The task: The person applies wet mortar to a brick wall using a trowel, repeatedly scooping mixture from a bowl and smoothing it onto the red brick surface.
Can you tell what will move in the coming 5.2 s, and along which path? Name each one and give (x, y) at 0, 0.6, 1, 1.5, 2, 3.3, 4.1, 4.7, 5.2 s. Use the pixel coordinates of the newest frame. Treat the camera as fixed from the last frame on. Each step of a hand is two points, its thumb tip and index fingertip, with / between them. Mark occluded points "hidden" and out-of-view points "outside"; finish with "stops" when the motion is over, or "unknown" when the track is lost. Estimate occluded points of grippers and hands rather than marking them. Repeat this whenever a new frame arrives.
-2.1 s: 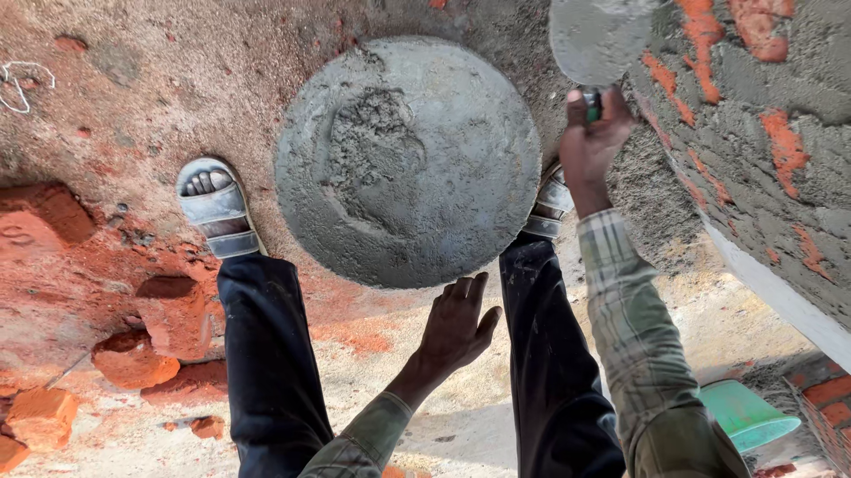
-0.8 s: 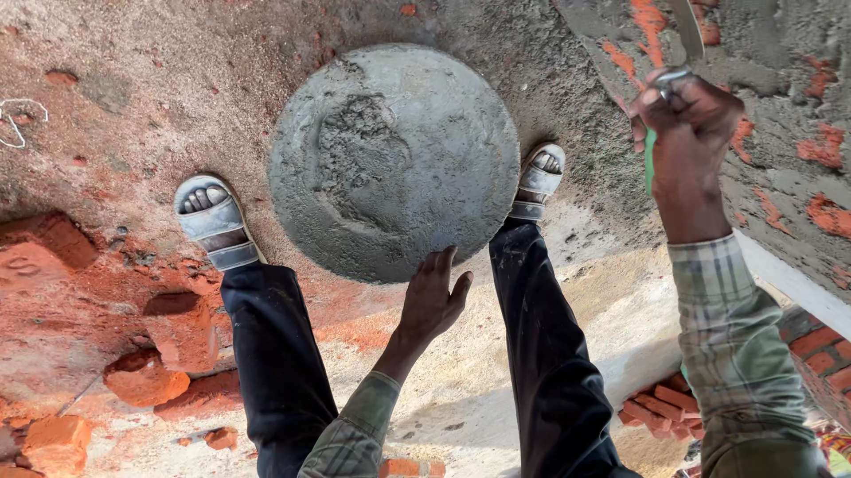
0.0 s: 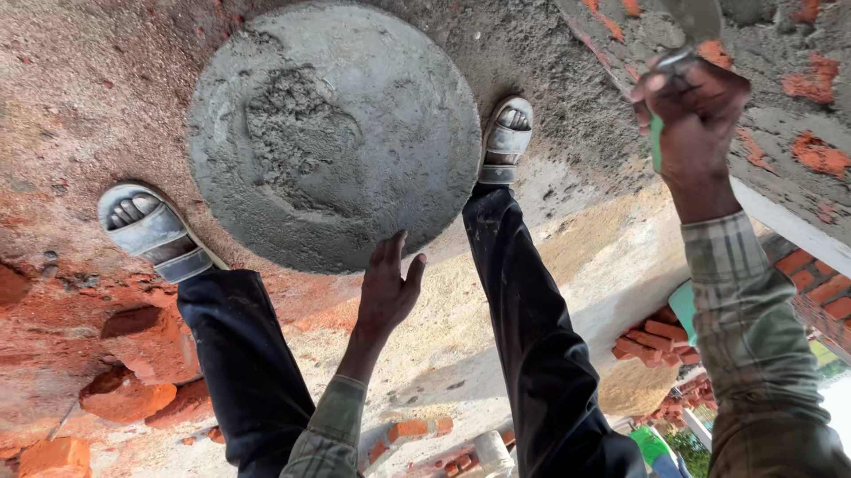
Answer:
steel trowel with green handle: (691, 33) (607, 14) (680, 90) (343, 124) (327, 175) (361, 173) (455, 118) outside outside
round grey mortar bowl: (335, 138) (335, 138) (335, 138) (349, 139) (366, 130) (321, 120) (303, 193) stops
left hand: (424, 262)/(404, 235) (419, 265)/(399, 239) (391, 257)/(370, 236) (190, 190)/(199, 201) (220, 187)/(214, 183) (234, 180)/(227, 162) (418, 283)/(386, 252) (472, 251)/(451, 221) (470, 243)/(449, 217)
right hand: (647, 85)/(642, 86) (581, 60)/(577, 67) (612, 159)/(597, 160) (385, 145)/(401, 152) (347, 204)/(342, 222) (380, 203)/(374, 199) (460, 164)/(474, 177) (510, 29)/(512, 12) (632, 42)/(634, 21)

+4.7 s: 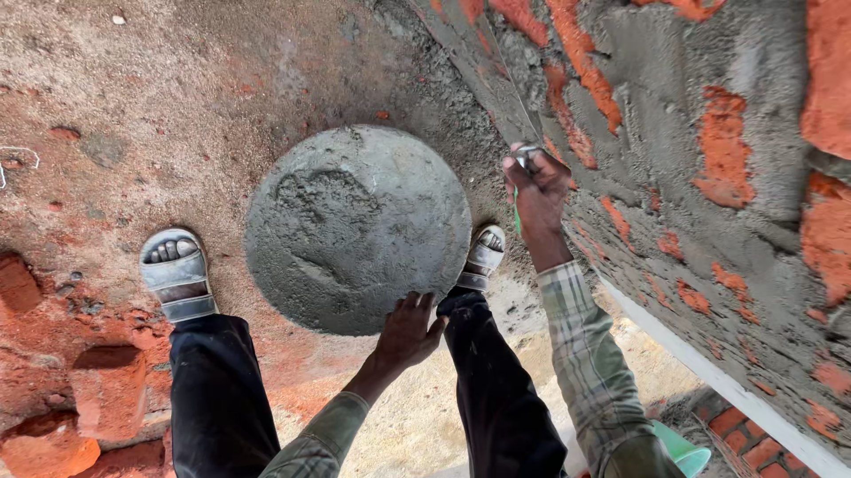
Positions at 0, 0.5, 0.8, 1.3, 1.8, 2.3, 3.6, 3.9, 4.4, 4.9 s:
steel trowel with green handle: (519, 122) (605, 122) (586, 108) (569, 77) (568, 86) (656, 80) (570, 114) (618, 148) (492, 147) (532, 61)
left hand: (443, 319)/(429, 290) (443, 312)/(428, 287) (448, 307)/(431, 282) (443, 306)/(425, 279) (442, 301)/(424, 275) (440, 300)/(422, 274) (431, 295)/(415, 270) (428, 292)/(412, 267) (430, 299)/(415, 272) (424, 298)/(407, 274)
right hand: (504, 161)/(507, 151) (582, 188)/(584, 177) (555, 174)/(564, 207) (545, 137)/(544, 125) (538, 154)/(546, 175) (608, 154)/(609, 136) (544, 168)/(540, 156) (564, 188)/(557, 183) (475, 186)/(474, 181) (502, 91)/(505, 94)

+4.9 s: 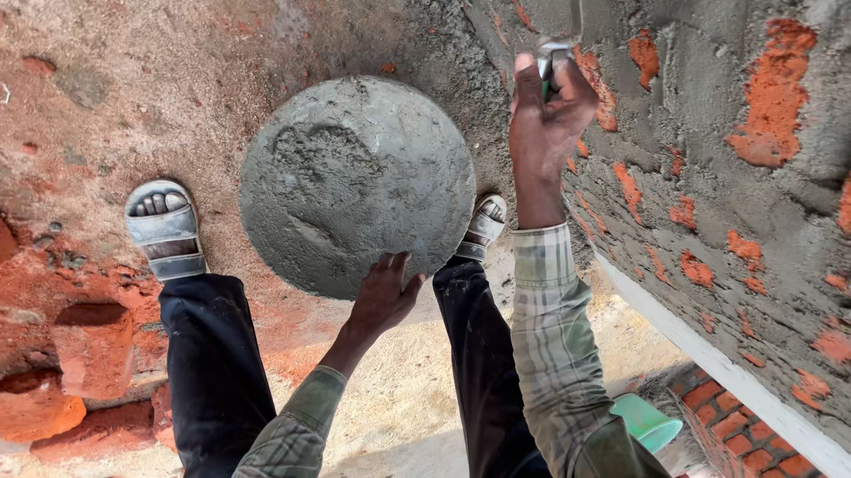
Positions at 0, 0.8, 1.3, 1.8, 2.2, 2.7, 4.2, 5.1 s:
steel trowel with green handle: (561, 29) (578, 65) (688, 99) (733, 138) (446, 222) (303, 134) (368, 216) (304, 244)
round grey mortar bowl: (358, 187) (358, 187) (358, 187) (358, 187) (358, 187) (326, 163) (323, 152) (348, 162)
left hand: (423, 280)/(407, 253) (422, 278)/(406, 253) (414, 279)/(400, 254) (408, 277)/(391, 253) (363, 249)/(342, 226) (162, 189)/(159, 185) (170, 181)/(162, 167) (143, 154)/(169, 141)
right hand: (525, 62)/(527, 65) (555, 115)/(551, 125) (611, 140)/(605, 130) (672, 192)/(660, 184) (475, 278)/(476, 277) (347, 170)/(357, 160) (397, 238)/(398, 232) (323, 256)/(311, 246)

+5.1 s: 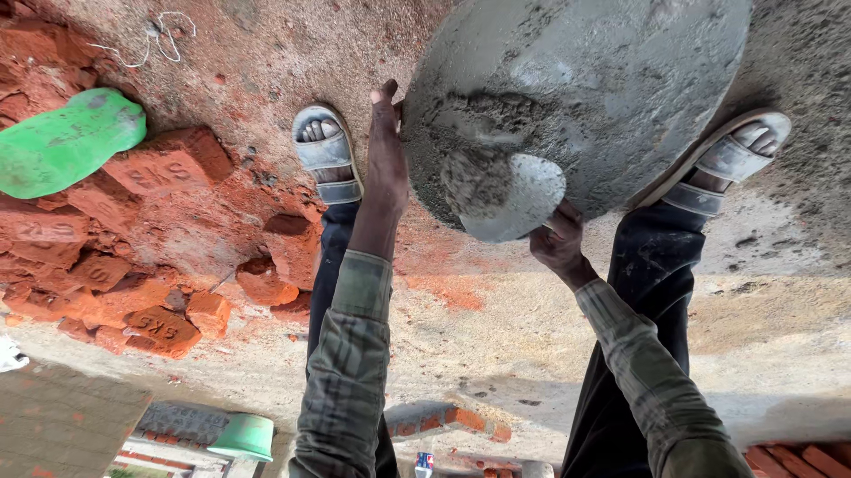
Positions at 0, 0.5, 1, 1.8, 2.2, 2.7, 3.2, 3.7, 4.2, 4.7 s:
steel trowel with green handle: (512, 197) (663, 268) outside outside outside outside hidden outside hidden outside
round grey mortar bowl: (572, 93) (552, 164) (571, 162) stops
left hand: (374, 99)/(390, 82) (414, 201)/(373, 162) (424, 416)/(413, 371) (613, 332)/(617, 283) (618, 340)/(620, 295) (615, 338)/(621, 298) (611, 341)/(617, 297) (613, 325)/(616, 282) (604, 321)/(616, 279) (616, 324)/(619, 289)
right hand: (532, 212)/(522, 201) (667, 328)/(677, 337) outside (790, 150)/(825, 115) outside outside outside outside outside outside

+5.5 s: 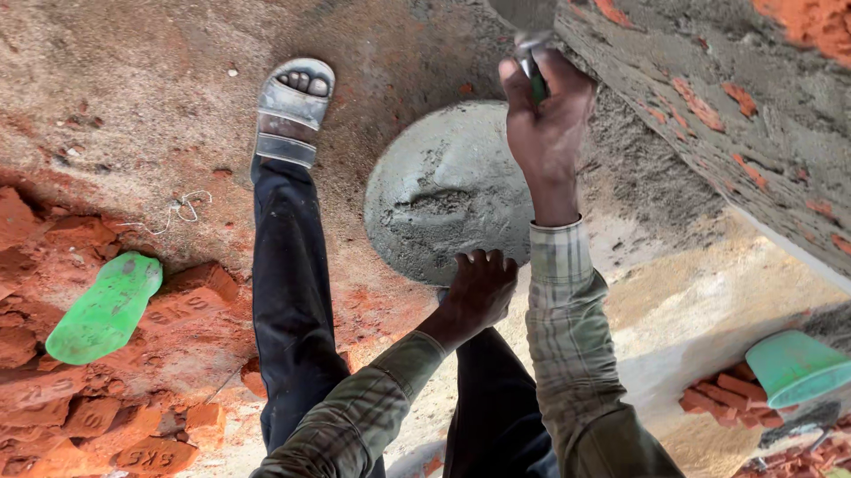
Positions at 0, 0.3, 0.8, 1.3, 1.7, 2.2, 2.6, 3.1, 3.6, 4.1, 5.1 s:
steel trowel with green handle: (527, 24) (588, 89) (523, 130) (516, 233) (409, 237) (440, 248) (414, 227) (456, 244) (555, 169) (607, 76) (456, 21)
round grey mortar bowl: (463, 194) (463, 194) (463, 194) (463, 194) (454, 204) (521, 216) (543, 214) (494, 201) (499, 224) stops
left hand: (502, 292)/(498, 275) (498, 291)/(493, 270) (496, 288)/(488, 268) (413, 231)/(392, 202) (335, 180)/(305, 163) (432, 217)/(385, 179) (459, 227)/(413, 184) (382, 156)/(342, 129) (506, 380)/(499, 350) (530, 398)/(526, 367) (543, 396)/(542, 371)
right hand: (511, 72)/(518, 81) (577, 130)/(585, 158) (534, 179)/(537, 194) (505, 260)/(505, 269) (418, 276)/(414, 277) (457, 277)/(457, 269) (431, 260)/(435, 251) (476, 267)/(481, 258) (538, 221)/(546, 239) (591, 147)/(592, 140) (464, 102)/(472, 98)

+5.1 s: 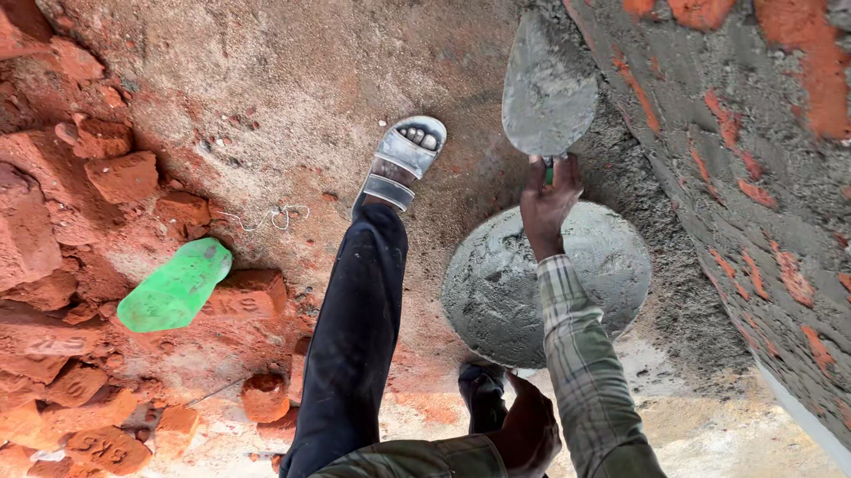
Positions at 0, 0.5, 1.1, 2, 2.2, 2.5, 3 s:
steel trowel with green handle: (548, 96) (582, 55) (582, 77) (550, 56) (543, 42) (554, 32) (571, 44)
left hand: (538, 446)/(539, 424) (552, 437)/(559, 408) (544, 429)/(554, 391) (548, 420)/(558, 391) (555, 424)/(562, 394) (560, 419)/(565, 387) (562, 413)/(564, 381)
right hand: (537, 155)/(542, 155) (558, 100)/(565, 106) (559, 122)/(560, 141) (546, 95)/(549, 101) (529, 44)/(527, 45) (543, 58)/(540, 71) (556, 106)/(566, 112)

